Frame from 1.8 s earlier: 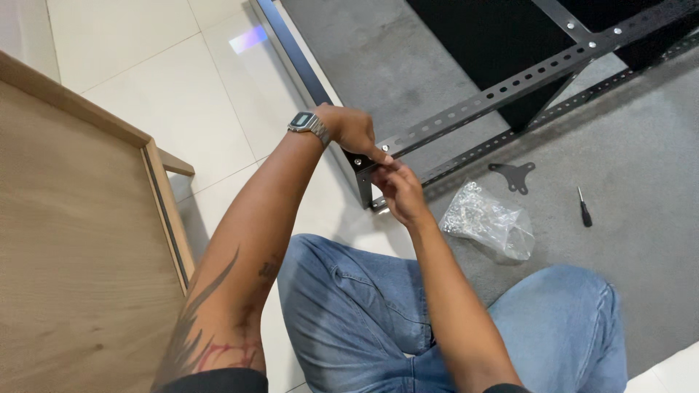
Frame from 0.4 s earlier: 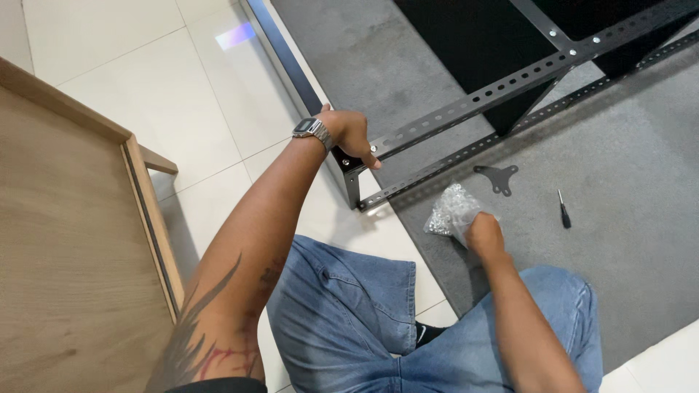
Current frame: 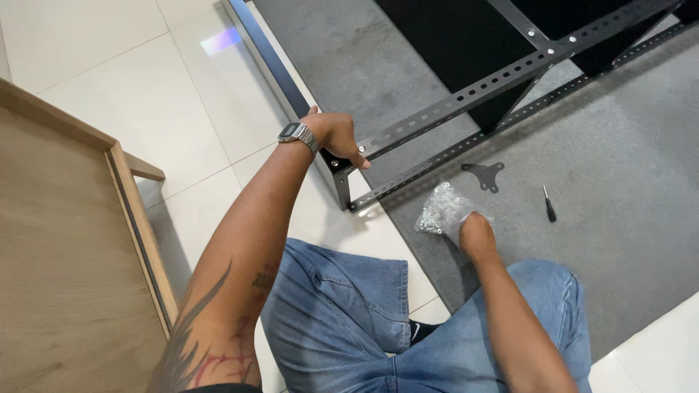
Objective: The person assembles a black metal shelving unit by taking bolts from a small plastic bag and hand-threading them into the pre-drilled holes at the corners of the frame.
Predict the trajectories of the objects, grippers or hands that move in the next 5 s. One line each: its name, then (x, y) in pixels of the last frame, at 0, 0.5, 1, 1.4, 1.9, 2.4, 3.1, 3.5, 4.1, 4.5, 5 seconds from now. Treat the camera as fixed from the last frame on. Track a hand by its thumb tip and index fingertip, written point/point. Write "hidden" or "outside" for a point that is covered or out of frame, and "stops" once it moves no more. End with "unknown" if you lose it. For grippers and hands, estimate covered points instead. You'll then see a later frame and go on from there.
small silver bolt: hidden hidden hidden hidden hidden hidden hidden (417, 204) (348, 180) stops
right hand: (467, 224)/(467, 227) (465, 235)/(466, 237) (465, 226)/(466, 228) (470, 229)/(466, 233) (468, 228)/(464, 230) (462, 227)/(462, 225) (459, 231)/(461, 231) (417, 205)/(417, 200) (346, 181)/(348, 180) (351, 179)/(351, 179) (352, 178)/(353, 180)

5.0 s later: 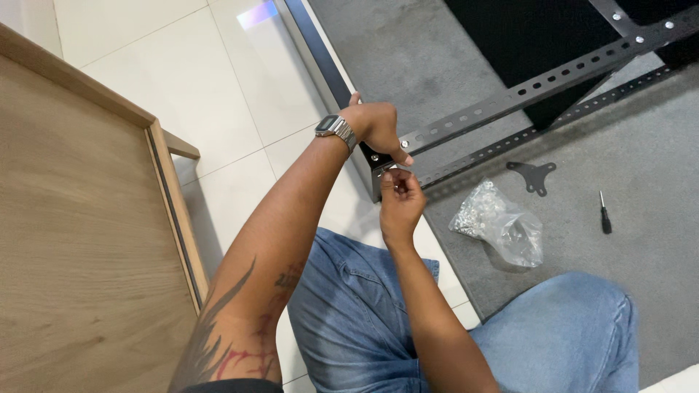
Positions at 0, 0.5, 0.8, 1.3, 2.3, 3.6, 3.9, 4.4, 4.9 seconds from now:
clear plastic bag of bolts: (497, 224) (497, 224) (497, 224) (497, 224) (485, 216) (513, 219) stops
left hand: (411, 164)/(386, 144) (411, 164)/(388, 144) (408, 162)/(388, 146) (386, 178)/(380, 146) (379, 175)/(379, 157) (383, 175)/(390, 132) (377, 171)/(369, 147) (379, 175)/(359, 136) (383, 174)/(366, 155)
right hand: (387, 172)/(387, 173) (385, 171)/(386, 173) (380, 168)/(384, 162) (376, 170)/(383, 165) (513, 235)/(511, 237) (374, 162)/(373, 152) (375, 166)/(364, 163) (376, 171)/(363, 165) (382, 173)/(369, 170)

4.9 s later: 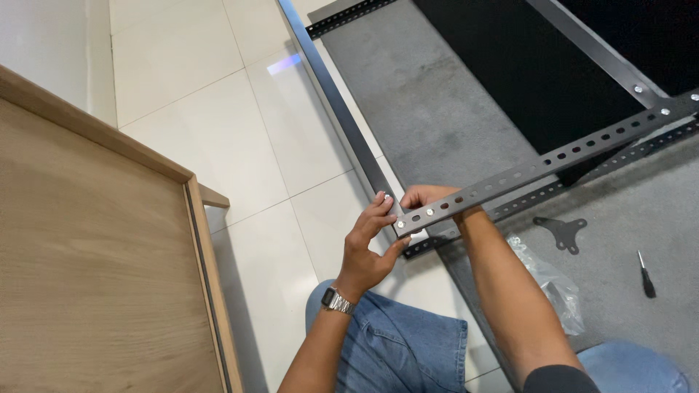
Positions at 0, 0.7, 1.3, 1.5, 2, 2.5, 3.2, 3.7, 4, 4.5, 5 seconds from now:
right hand: (408, 229)/(394, 225) (411, 227)/(397, 225) (412, 229)/(401, 227) (409, 231)/(398, 228) (406, 230)/(389, 222) (409, 228)/(403, 223) (415, 222)/(407, 220) (415, 226)/(409, 222) (413, 230)/(407, 224) (420, 225)/(415, 226) (406, 226)/(398, 219)

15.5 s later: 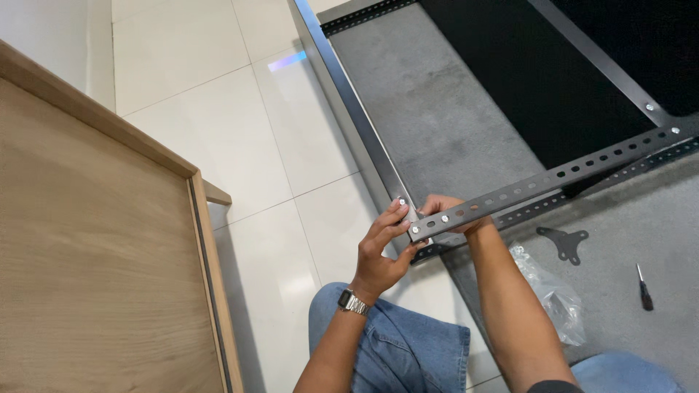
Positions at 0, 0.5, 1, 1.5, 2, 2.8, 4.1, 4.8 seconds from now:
right hand: (431, 227)/(414, 229) (430, 235)/(418, 236) (424, 232)/(413, 233) (422, 234)/(415, 235) (418, 239)/(411, 237) (421, 237)/(413, 237) (424, 235)/(410, 236) (416, 238)/(412, 236)

